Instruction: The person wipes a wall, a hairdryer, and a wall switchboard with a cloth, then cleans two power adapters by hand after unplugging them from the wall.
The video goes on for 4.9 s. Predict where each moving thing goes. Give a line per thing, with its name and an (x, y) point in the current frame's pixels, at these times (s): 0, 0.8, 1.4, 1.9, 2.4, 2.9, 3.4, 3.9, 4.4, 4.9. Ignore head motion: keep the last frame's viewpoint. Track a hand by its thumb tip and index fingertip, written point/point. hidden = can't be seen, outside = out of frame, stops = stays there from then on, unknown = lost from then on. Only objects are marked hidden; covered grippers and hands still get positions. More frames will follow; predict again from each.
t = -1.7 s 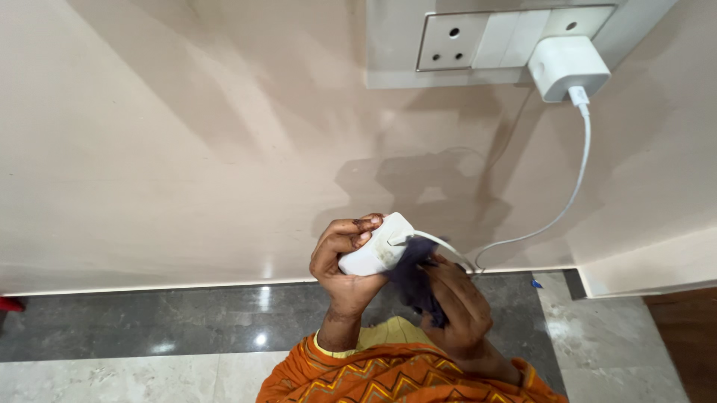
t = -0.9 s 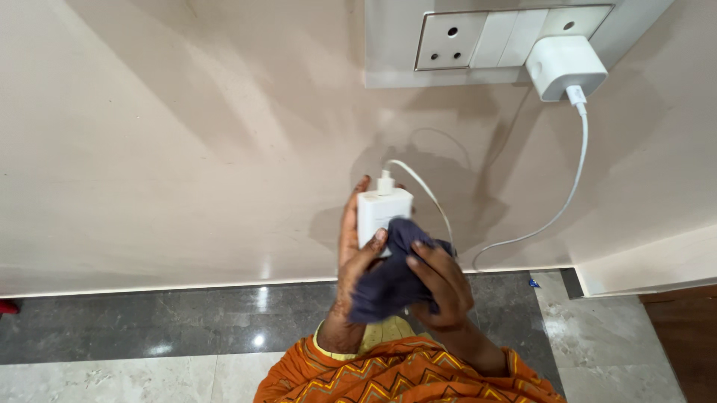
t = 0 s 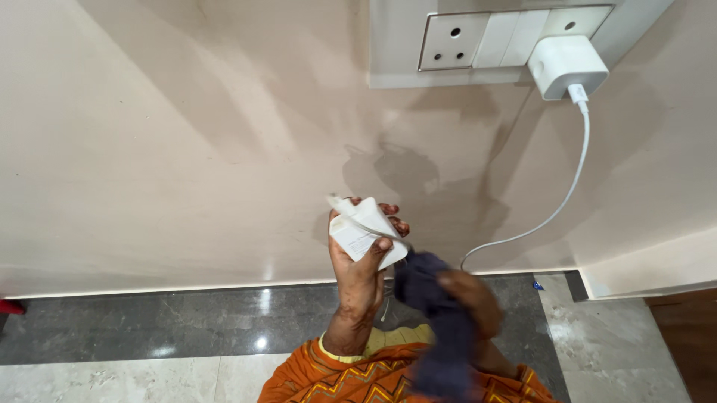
dark navy cloth: (439, 313) (435, 307) (446, 257) (437, 252) (462, 247) (446, 265) (449, 243) (479, 261) (540, 280) (483, 266)
large white power adapter with cable: (366, 233) (328, 242) (310, 308) (373, 261) (313, 266) (316, 310) (339, 262) (261, 244) (241, 251) (253, 264)
left hand: (390, 238)/(361, 201) (341, 245)/(332, 206) (277, 299)/(336, 302) (398, 280)/(391, 237) (346, 273)/(337, 247) (339, 342)/(349, 299) (366, 274)/(355, 252) (278, 227)/(265, 222) (251, 236)/(226, 235) (274, 253)/(260, 239)
right hand: (418, 296)/(429, 272) (421, 289)/(423, 277) (429, 266)/(424, 257) (420, 266)/(411, 254) (427, 264)/(422, 253) (426, 283)/(419, 263) (419, 266)/(417, 259) (469, 287)/(463, 269) (539, 305)/(535, 304) (491, 275)/(519, 266)

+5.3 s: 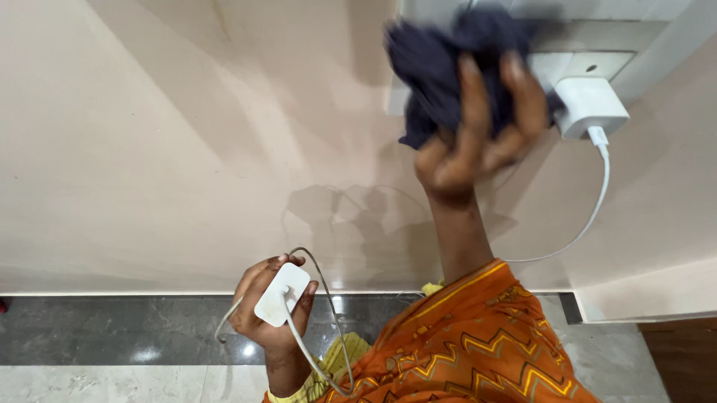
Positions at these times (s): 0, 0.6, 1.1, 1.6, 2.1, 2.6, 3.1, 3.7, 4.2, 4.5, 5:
dark navy cloth: (454, 78) (426, 119) (536, 9) (539, 13) (458, 118) (454, 144) (476, 111) (623, 118) (476, 193) (433, 278) (434, 295)
large white power adapter with cable: (282, 294) (273, 272) (266, 271) (264, 282) (302, 265) (312, 272) (318, 271) (325, 273) (385, 275) (387, 311) (405, 269)
left hand: (317, 278)/(284, 259) (298, 249)/(269, 233) (289, 255)/(258, 238) (284, 265)/(266, 245) (329, 249)/(296, 225) (341, 256)/(308, 235) (349, 252)/(316, 232) (355, 258)/(326, 236) (398, 291)/(398, 263) (379, 332)/(383, 312) (390, 250)/(412, 233)
right hand: (463, 117)/(488, 67) (388, 146)/(422, 100) outside outside (447, 132)/(451, 95) (478, 160)/(478, 128) (478, 121)/(484, 81) (634, 99)/(694, 71) (492, 197)/(489, 171) (437, 254)/(426, 239) (402, 288)/(417, 251)

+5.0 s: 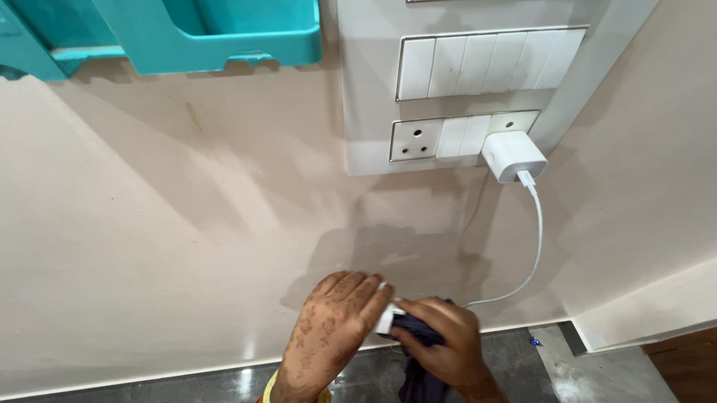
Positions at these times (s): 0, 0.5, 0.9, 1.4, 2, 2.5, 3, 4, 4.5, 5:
dark navy cloth: (419, 341) (438, 316) (430, 295) (423, 292) (425, 286) (568, 218) (531, 228) (550, 196) (678, 264) (560, 330)
large white power adapter with cable: (388, 318) (433, 226) (437, 195) (436, 185) (432, 177) (421, 176) stops
small white power adapter with cable: (513, 157) (513, 157) (513, 157) (513, 157) (513, 157) (513, 157) (504, 152) (506, 150) outside (525, 291)
left hand: (370, 300)/(387, 281) (439, 246)/(448, 234) (440, 216)/(451, 203) (432, 206)/(443, 188) (426, 193)/(437, 166) (384, 212)/(378, 200) (427, 241)/(426, 236) (464, 211)/(478, 181) (475, 205)/(481, 170) (511, 292)/(525, 266)
right hand: (387, 338)/(397, 298) (439, 287)/(449, 283) (439, 255)/(449, 250) (433, 248)/(441, 240) (429, 251)/(438, 243) (548, 189)/(592, 157) (512, 170)/(520, 149) (519, 168)/(518, 153) (585, 221)/(601, 202) (512, 306)/(525, 289)

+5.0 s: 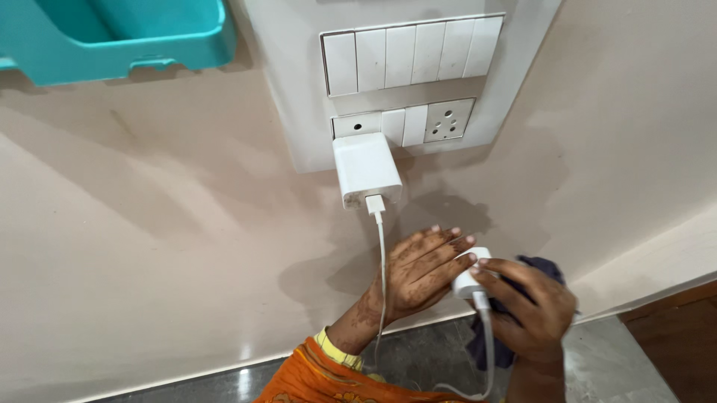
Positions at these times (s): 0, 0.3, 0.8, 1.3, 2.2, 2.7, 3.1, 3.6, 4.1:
dark navy cloth: (510, 308) (505, 313) (443, 307) (495, 314) (457, 321) (453, 335) (521, 345) (538, 309) (472, 342)
small white power adapter with cable: (472, 274) (448, 292) (446, 316) (493, 311) hidden hidden (470, 326) (450, 325) (431, 341)
left hand: (467, 276)/(474, 250) (436, 287)/(444, 270) (442, 313)/(443, 294) (350, 272)/(356, 260) (468, 352)/(470, 332) (465, 362)/(458, 302) (469, 351)/(465, 297) (440, 349)/(440, 293) (407, 358)/(434, 316)
right hand: (468, 289)/(477, 272) (528, 327)/(511, 294) (512, 327)/(452, 295) (570, 308)/(517, 297) (493, 325)/(477, 293) (488, 344)/(473, 321) (561, 304)/(513, 332) (553, 322)/(530, 302) (474, 297)/(477, 309)

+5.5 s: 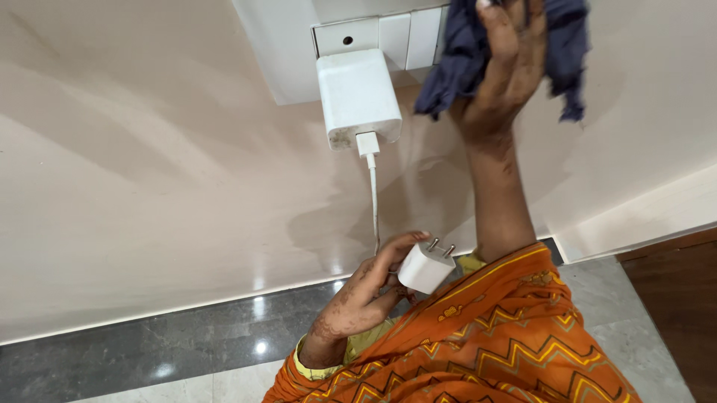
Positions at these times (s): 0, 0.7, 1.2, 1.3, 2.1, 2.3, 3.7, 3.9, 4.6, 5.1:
dark navy cloth: (493, 50) (508, 102) (462, 111) (512, 100) (636, 40) hidden (448, 144) (416, 156) (265, 88) (383, 138)
small white power adapter with cable: (426, 268) (428, 297) (432, 312) (429, 315) (436, 299) (425, 289) (469, 298) (456, 310) (343, 356) (328, 351)
left hand: (394, 292)/(418, 233) (406, 315)/(428, 266) (408, 331)/(432, 284) (403, 332)/(426, 285) (420, 321)/(430, 275) (406, 311)/(417, 266) (457, 319)/(461, 269) (445, 332)/(446, 283) (329, 378)/(330, 331) (320, 375)/(318, 327)
right hand: (445, 50)/(490, 10) (471, 101)/(487, 66) (411, 108)/(410, 101) (455, 104)/(453, 84) (605, 28)/outside unknown

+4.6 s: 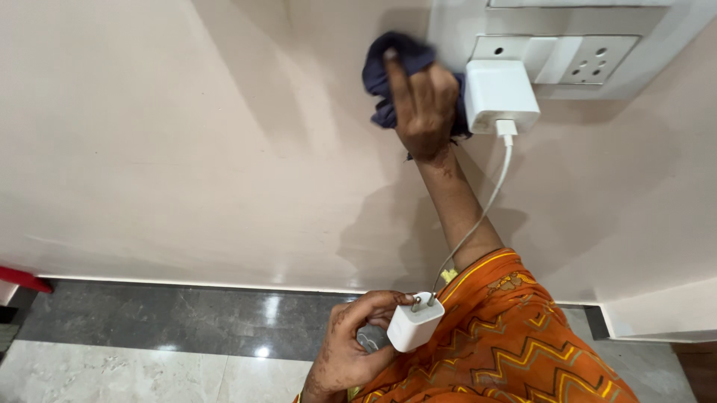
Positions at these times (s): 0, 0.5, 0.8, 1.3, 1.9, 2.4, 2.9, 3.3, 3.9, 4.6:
dark navy cloth: (398, 81) (477, 144) (583, 141) (575, 304) (472, 319) (524, 343) (565, 329) (590, 338) outside (564, 299)
small white power adapter with cable: (414, 322) (403, 313) (431, 314) (509, 263) (489, 235) (392, 220) (512, 297) (431, 263) (440, 248) (522, 272)
left hand: (396, 339)/(407, 297) (391, 334)/(399, 290) (420, 331)/(427, 284) (511, 297)/(497, 239) (491, 257)/(466, 212) (429, 248)/(378, 212) (520, 322)/(519, 270) (448, 288)/(429, 229) (418, 261)/(434, 215) (508, 364)/(532, 263)
right hand: (392, 82)/(383, 62) (477, 136)/(476, 121) (603, 136)/(627, 130) (598, 328)/(597, 277) (474, 310)/(472, 302) (528, 317)/(532, 321) (531, 329)/(544, 311) (567, 320)/(578, 310) (595, 393)/(616, 391) (542, 320)/(539, 293)

